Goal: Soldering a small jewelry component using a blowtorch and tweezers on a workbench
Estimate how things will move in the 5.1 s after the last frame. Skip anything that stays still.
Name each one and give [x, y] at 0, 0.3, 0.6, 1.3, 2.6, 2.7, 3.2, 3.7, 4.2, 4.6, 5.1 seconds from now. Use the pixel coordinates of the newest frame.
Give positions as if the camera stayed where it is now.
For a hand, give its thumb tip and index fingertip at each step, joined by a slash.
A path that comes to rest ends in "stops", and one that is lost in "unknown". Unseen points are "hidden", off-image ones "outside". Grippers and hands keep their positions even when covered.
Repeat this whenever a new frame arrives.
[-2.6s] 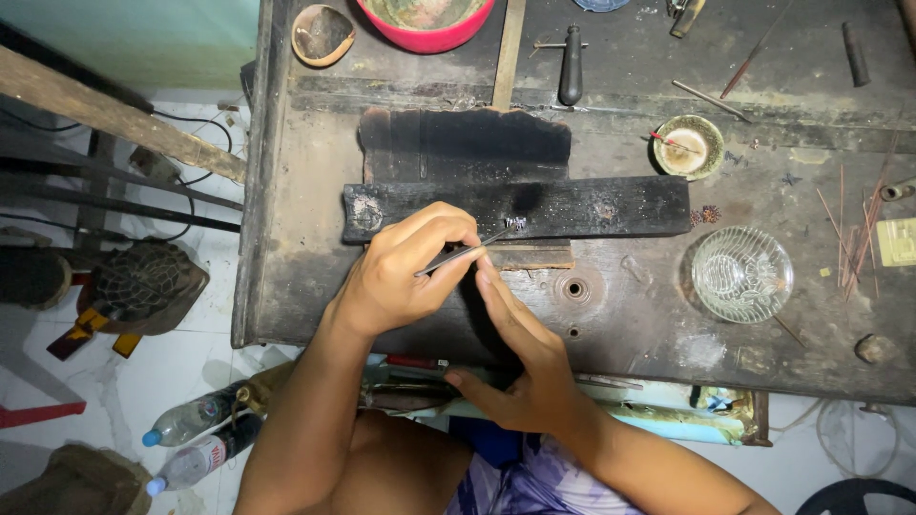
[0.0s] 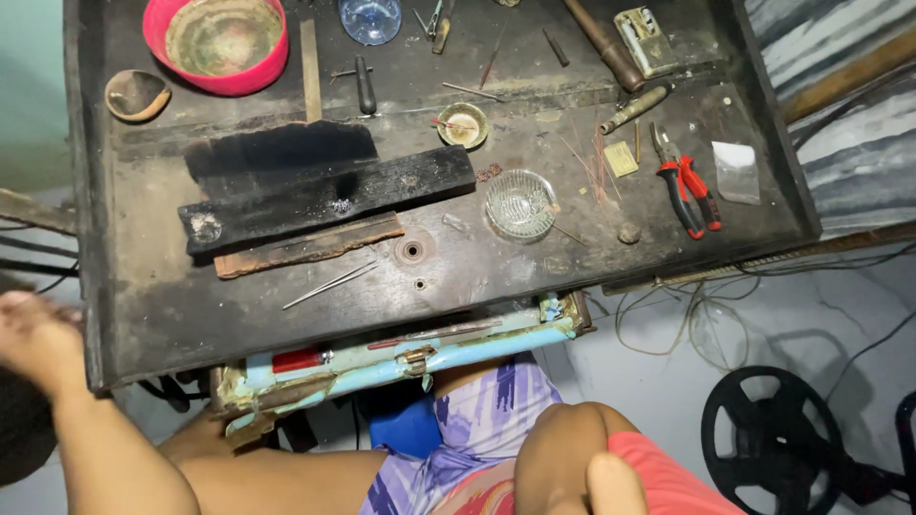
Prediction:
metal tweezers: [329, 285] [329, 285] [329, 285] [329, 285] [329, 285] [329, 285] [329, 285] [329, 285] [393, 287] [444, 290] [416, 194]
blowtorch with bent nozzle: hidden [45, 468] [105, 461] [301, 313] [407, 331] [408, 328] [357, 340] [284, 330] [310, 316] [321, 311] [318, 305]
red lighter: [301, 359] [301, 359] [301, 359] hidden [385, 280] [382, 284] [314, 356] [336, 354] [358, 351] stops
left hand: [31, 298]/[32, 301] [28, 463]/[47, 475] [227, 460]/[226, 449] [306, 400]/[318, 374] [361, 269]/[387, 293] [353, 274]/[386, 311] [309, 385]/[287, 365] [290, 391]/[276, 360] [315, 376]/[307, 358] [323, 366]/[312, 348] [320, 365]/[308, 350]
right hand: [518, 501]/[504, 508] [301, 481]/[296, 433] [302, 467]/[300, 452] [361, 388]/[335, 377] [410, 436]/[425, 371] [409, 431]/[426, 365] [364, 422]/[370, 351] [329, 337]/[298, 316] [387, 329]/[346, 321] [470, 324]/[440, 317] [420, 221]/[421, 214]

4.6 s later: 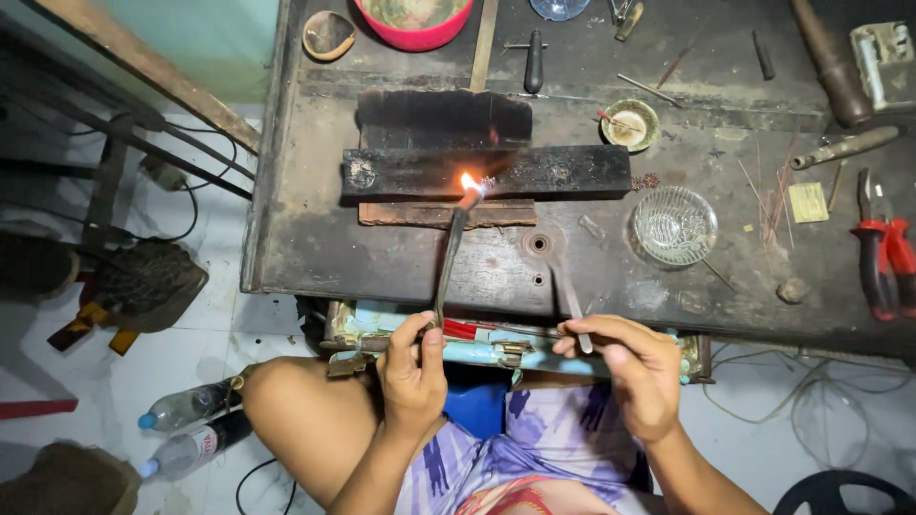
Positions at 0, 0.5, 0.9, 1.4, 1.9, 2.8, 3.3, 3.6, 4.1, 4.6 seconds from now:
metal tweezers: [571, 298] [563, 188] [537, 217] [530, 220] stops
right hand: [609, 348]/[569, 327] [570, 223]/[572, 215] [550, 240]/[551, 244] [541, 239]/[544, 241] stops

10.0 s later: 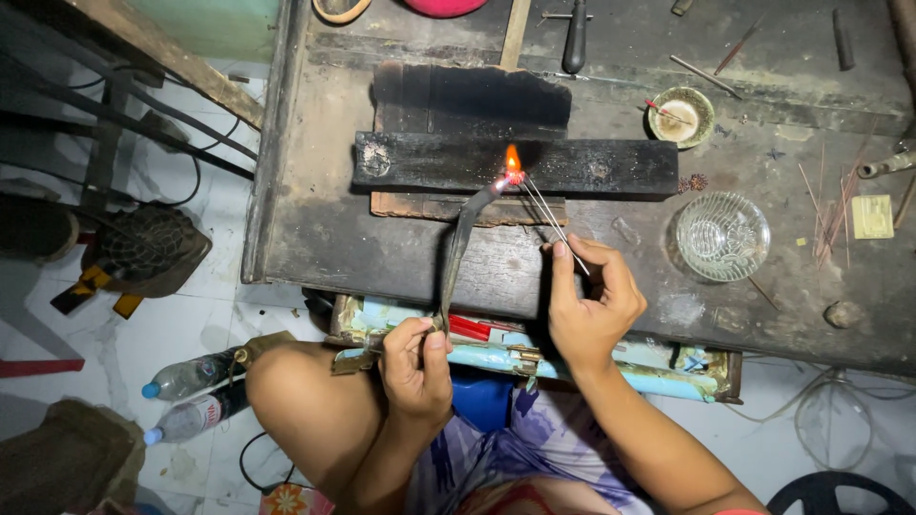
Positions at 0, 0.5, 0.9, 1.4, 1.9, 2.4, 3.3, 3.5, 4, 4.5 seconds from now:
metal tweezers: [555, 223] [555, 223] [555, 225] [555, 224] [555, 225] [556, 226] [552, 248] [547, 251] [546, 271] [517, 299]
blowtorch with bent nozzle: [451, 282] [450, 281] [450, 282] [451, 282] [451, 283] [451, 283] [70, 310] [147, 132] hidden hidden
left hand: [436, 338]/[427, 320] [437, 336]/[429, 320] [438, 337]/[429, 319] [437, 335]/[431, 319] [438, 335]/[430, 318] [438, 334]/[431, 318] [81, 337]/[54, 314] [148, 137]/[151, 118] [257, 172]/[253, 164] [490, 328]/[500, 309]
right hand: [566, 246]/[571, 244] [567, 244]/[572, 243] [566, 245]/[570, 244] [566, 244]/[570, 245] [565, 244]/[569, 245] [566, 245]/[571, 246] [559, 270]/[568, 287] [552, 276]/[565, 301] [553, 292]/[567, 316] [531, 321]/[540, 342]

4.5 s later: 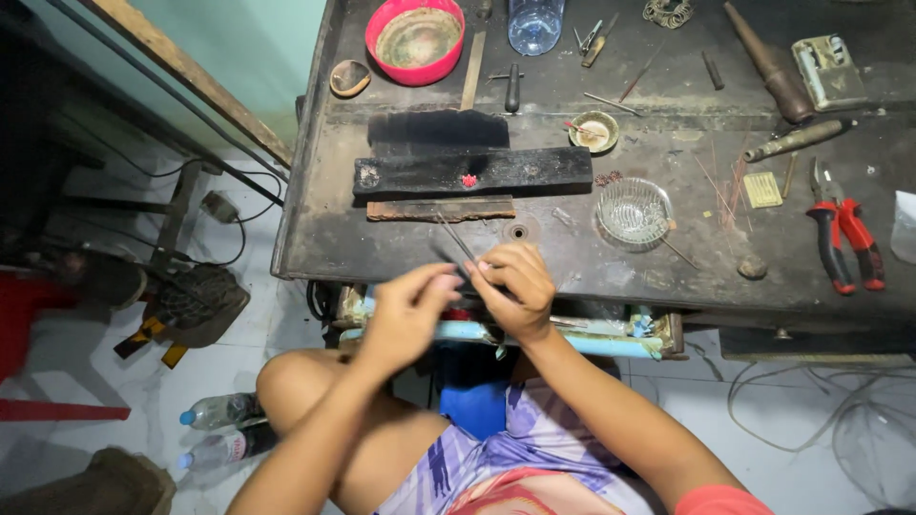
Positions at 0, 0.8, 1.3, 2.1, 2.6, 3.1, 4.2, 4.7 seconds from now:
metal tweezers: [459, 245] [408, 142] [429, 144] [427, 147] [431, 150] stops
left hand: [448, 279]/[457, 267] [382, 144]/[392, 144] [411, 143]/[420, 144] [401, 144]/[412, 149] [405, 148]/[417, 152] stops
right hand: [471, 261]/[480, 278] [456, 243]/[464, 250] stops

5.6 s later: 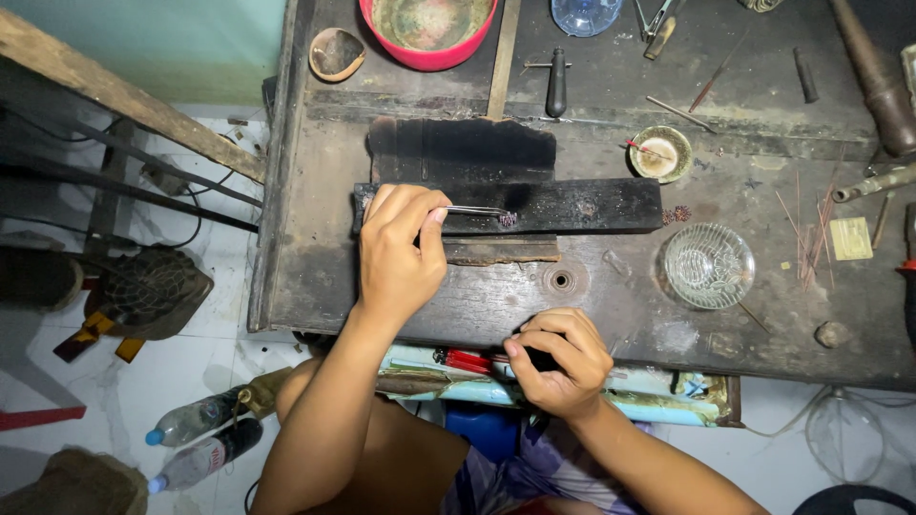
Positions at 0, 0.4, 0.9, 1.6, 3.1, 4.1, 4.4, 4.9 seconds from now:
metal tweezers: [467, 210] [467, 210] [468, 209] [466, 207] [468, 205] [515, 322] [541, 335] [522, 332]
ribbed clear glass dish: [707, 266] [707, 266] [707, 266] [707, 266] [707, 266] [710, 273] [642, 301] [577, 303]
left hand: [438, 208]/[450, 208] [439, 208]/[450, 209] [437, 206]/[451, 208] [437, 203]/[450, 204] [437, 199]/[450, 200] [531, 316]/[523, 317] [549, 333]/[540, 336] [533, 326]/[524, 333]
right hand: [508, 337]/[514, 344] [507, 337]/[514, 344] [507, 338]/[514, 345] [507, 338]/[514, 345] [507, 339]/[513, 343] [665, 295]/[768, 247] [601, 331]/[697, 265] [552, 334]/[618, 269]

